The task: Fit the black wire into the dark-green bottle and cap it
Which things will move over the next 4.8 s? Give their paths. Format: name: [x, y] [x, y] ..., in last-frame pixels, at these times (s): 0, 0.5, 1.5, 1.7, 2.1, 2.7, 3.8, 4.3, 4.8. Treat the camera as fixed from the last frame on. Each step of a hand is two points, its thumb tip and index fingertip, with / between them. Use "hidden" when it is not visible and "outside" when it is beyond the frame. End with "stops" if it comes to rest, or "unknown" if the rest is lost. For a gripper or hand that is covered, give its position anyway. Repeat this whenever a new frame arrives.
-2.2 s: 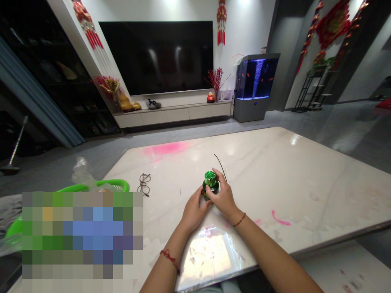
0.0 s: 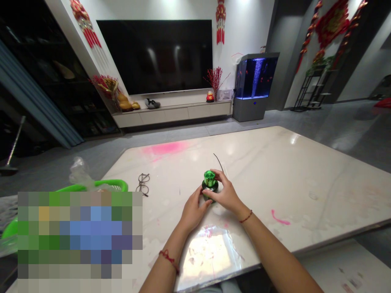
right hand: [205, 192]/[210, 170] [207, 187]/[210, 170] [207, 187]/[211, 172] [206, 187]/[212, 170] [208, 186]/[212, 172] stops

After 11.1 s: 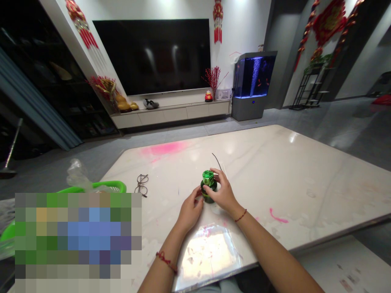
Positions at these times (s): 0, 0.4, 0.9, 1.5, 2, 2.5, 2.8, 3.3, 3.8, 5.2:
shiny green bottle cap: [208, 177] [208, 177] [208, 177] [208, 177] [208, 176] [209, 176] [210, 176] [213, 173] [218, 171] [223, 170]
right hand: [207, 187]/[210, 170] [209, 187]/[212, 169] [206, 187]/[209, 170] [207, 186]/[208, 173] [207, 186]/[207, 173] [208, 185]/[208, 172] [207, 184]/[210, 171] [211, 181]/[213, 169] [215, 178]/[218, 167] [222, 177]/[223, 166]

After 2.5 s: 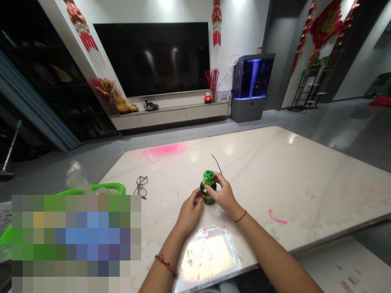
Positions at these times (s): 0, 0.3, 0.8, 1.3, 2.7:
shiny green bottle cap: [208, 177] [209, 177] [213, 175] [217, 172] [223, 171]
right hand: [207, 187]/[208, 173] [207, 186]/[209, 173] [210, 183]/[212, 171] [215, 180]/[217, 169] [221, 178]/[223, 168]

